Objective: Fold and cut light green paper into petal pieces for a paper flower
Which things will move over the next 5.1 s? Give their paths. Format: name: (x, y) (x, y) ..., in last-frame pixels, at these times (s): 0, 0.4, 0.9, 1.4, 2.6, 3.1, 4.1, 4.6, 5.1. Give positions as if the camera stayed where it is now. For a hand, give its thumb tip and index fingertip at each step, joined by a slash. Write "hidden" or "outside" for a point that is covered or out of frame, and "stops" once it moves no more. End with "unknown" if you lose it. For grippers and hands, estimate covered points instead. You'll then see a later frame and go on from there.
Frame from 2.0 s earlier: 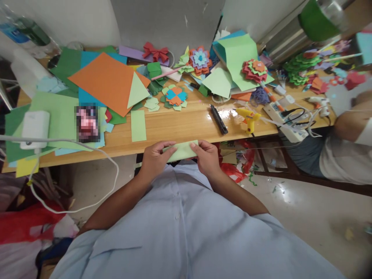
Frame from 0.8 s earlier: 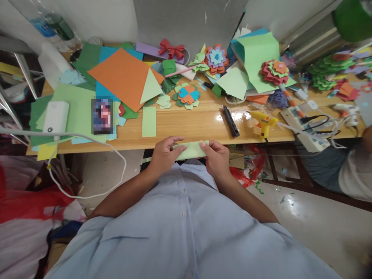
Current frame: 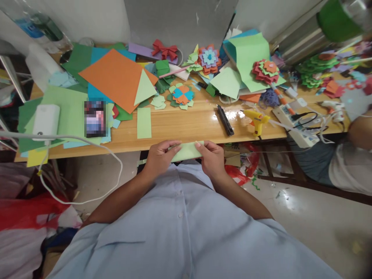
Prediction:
light green paper square: (187, 151) (187, 153) (186, 158) (187, 148) (185, 147) (188, 146) (181, 142) (177, 138) (178, 139)
left hand: (181, 147)/(181, 144) (183, 149)/(182, 145) (187, 151)/(185, 156) (185, 144)/(183, 150) (182, 143)/(181, 148) (183, 145)/(182, 150) (176, 138)/(175, 144) (173, 134)/(172, 140) (173, 134)/(173, 140)
right hand: (196, 143)/(197, 147) (195, 145)/(195, 149) (191, 149)/(192, 153) (185, 152)/(186, 150) (185, 148)/(186, 147) (190, 144)/(188, 142) (179, 155)/(181, 161) (180, 153)/(180, 158) (179, 151)/(181, 156)

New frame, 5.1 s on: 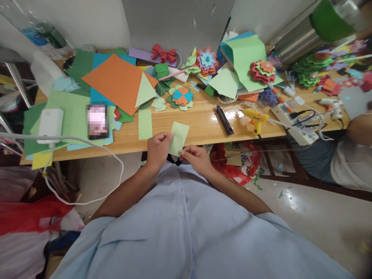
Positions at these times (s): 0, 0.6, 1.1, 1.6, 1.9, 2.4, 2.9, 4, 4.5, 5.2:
left hand: (174, 135)/(173, 141) (183, 134)/(180, 136) (182, 133)/(179, 134) (178, 150)/(180, 145) (176, 150)/(180, 145) (169, 152)/(173, 147) (165, 151)/(171, 149) (165, 151)/(172, 148) (165, 151)/(171, 149) (174, 148)/(175, 150)
right hand: (180, 151)/(182, 156) (186, 152)/(181, 145) (184, 151)/(179, 143) (185, 150)/(179, 142) (185, 151)/(179, 143) (186, 152)/(177, 145) (177, 155)/(173, 145) (191, 147)/(187, 143) (186, 152)/(182, 144) (183, 151)/(179, 149)

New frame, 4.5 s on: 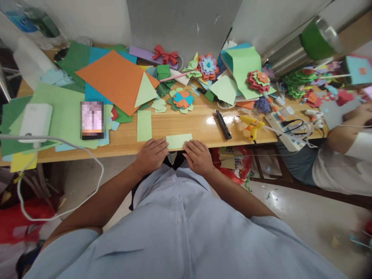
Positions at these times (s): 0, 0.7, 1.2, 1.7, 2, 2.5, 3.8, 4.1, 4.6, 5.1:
light green paper square: (178, 142) (178, 147) (182, 155) (183, 159) (184, 158) (188, 152) (185, 151) (183, 147) (184, 144) (181, 142)
left hand: (165, 154)/(171, 152) (174, 151)/(175, 153) (170, 150)/(168, 156) (176, 153)/(175, 155) (180, 153)/(179, 158) (171, 147)/(170, 145) (185, 153)/(183, 140) (176, 143)/(178, 138) (176, 149)/(182, 138) (173, 153)/(179, 147)
right hand: (186, 155)/(182, 147) (183, 154)/(179, 152) (198, 154)/(196, 157) (189, 152)/(188, 155) (188, 153)/(187, 156) (197, 146)/(197, 148) (189, 146)/(190, 154) (190, 145)/(189, 148) (188, 138)/(188, 132) (184, 159)/(181, 144)

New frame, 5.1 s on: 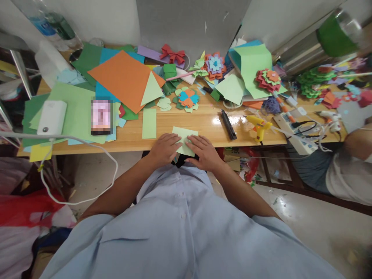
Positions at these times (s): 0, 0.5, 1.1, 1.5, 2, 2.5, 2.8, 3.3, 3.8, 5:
light green paper square: (184, 141) (185, 138) (187, 136) (186, 137) (187, 136) (186, 137) (184, 137) (190, 144) (193, 146) (194, 146)
left hand: (177, 151)/(182, 146) (178, 141)/(180, 130) (178, 134)/(181, 127) (178, 134)/(179, 137) (178, 134)/(179, 137) (178, 134)/(180, 133) (181, 136)/(178, 119) (187, 141)/(182, 140) (191, 143)/(187, 140) (192, 141)/(189, 144)
right hand: (187, 158)/(185, 142) (193, 143)/(191, 139) (195, 137)/(196, 129) (194, 137)/(194, 129) (192, 136)/(194, 131) (192, 138)/(196, 135) (191, 140)/(193, 132) (196, 143)/(196, 141) stops

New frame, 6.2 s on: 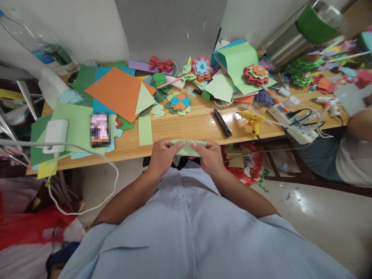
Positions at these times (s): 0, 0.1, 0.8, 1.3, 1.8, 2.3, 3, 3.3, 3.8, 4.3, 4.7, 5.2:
light green paper square: (188, 148) (188, 148) (187, 149) (186, 148) (186, 152) stops
left hand: (185, 143)/(184, 146) (185, 143)/(184, 146) (184, 144)/(182, 147) (183, 144)/(180, 146) (183, 147)/(181, 152) stops
right hand: (191, 143)/(192, 145) (191, 143)/(192, 145) (190, 143)/(191, 145) (189, 144)/(190, 146) (187, 148)/(189, 151) (189, 148)/(189, 149) (191, 146)/(193, 149) stops

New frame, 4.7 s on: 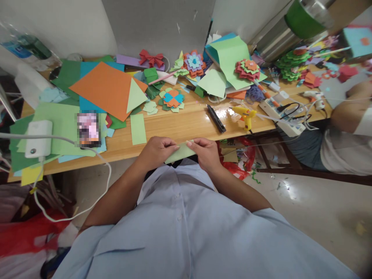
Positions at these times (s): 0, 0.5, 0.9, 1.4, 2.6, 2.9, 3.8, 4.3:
light green paper square: (181, 153) (181, 151) (182, 145) (179, 141) (183, 140) (186, 141) (177, 137) (172, 134)
left hand: (179, 147)/(177, 153) (179, 146)/(177, 152) (179, 142)/(177, 148) (176, 138)/(174, 144) (178, 139)/(178, 142) (180, 140)/(179, 144) (172, 135)/(172, 139) (167, 132)/(166, 136)
right hand: (186, 143)/(188, 145) (186, 143)/(187, 144) (184, 144)/(185, 144) (180, 147)/(183, 149) (199, 133)/(196, 132) (204, 130)/(198, 132) (177, 151)/(177, 152) (179, 152)/(179, 154)

